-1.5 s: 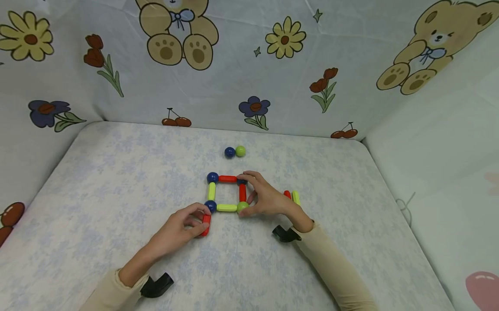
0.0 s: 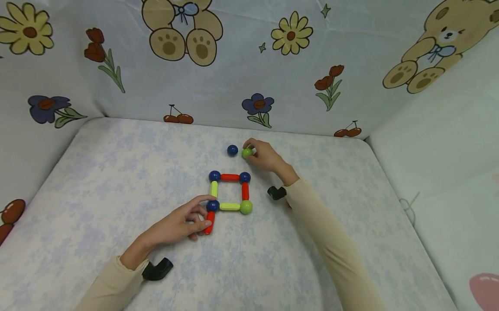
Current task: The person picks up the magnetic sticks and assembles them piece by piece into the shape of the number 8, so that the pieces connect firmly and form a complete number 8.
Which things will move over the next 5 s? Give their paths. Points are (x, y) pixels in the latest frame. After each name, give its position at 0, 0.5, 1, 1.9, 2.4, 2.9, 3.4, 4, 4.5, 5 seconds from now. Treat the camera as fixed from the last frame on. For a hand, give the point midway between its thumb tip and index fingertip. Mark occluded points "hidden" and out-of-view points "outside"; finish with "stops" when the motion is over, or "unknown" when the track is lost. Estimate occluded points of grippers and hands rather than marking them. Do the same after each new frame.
green magnetic ball: (247, 154) (252, 160) (239, 199) (215, 244) (208, 243) stops
red magnetic stick: (291, 198) (291, 198) (291, 198) (291, 198) (291, 198) (291, 197) (291, 196) (263, 209) (231, 242) (228, 245)
right hand: (248, 153) (251, 162) (237, 202) (214, 249) (214, 245) (264, 203) (290, 198) (262, 211) (230, 244) (228, 244)

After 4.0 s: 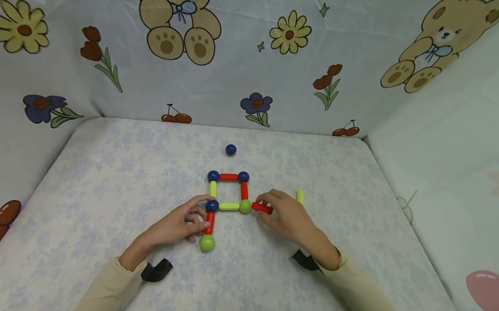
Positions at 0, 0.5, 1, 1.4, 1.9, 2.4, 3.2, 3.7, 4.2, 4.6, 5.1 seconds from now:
red magnetic stick: (262, 208) (230, 242) stops
blue magnetic ball: (231, 149) (231, 149) (231, 149) (231, 149) (231, 150) (245, 158) (250, 238) (249, 245) stops
lime green magnetic stick: (300, 198) (300, 198) (300, 198) (300, 198) (300, 198) (300, 198) (300, 198) (300, 198) (301, 198) (274, 214) (252, 221)
left hand: (215, 212) (215, 212) (216, 213) (216, 212) (216, 228) (220, 250) (221, 251) (220, 251) (225, 251) (231, 249) (232, 248)
right hand: (261, 211) (229, 244) (227, 244) (237, 190) (233, 150) (243, 159) (248, 240) (258, 227) (303, 194) (274, 210) (252, 216)

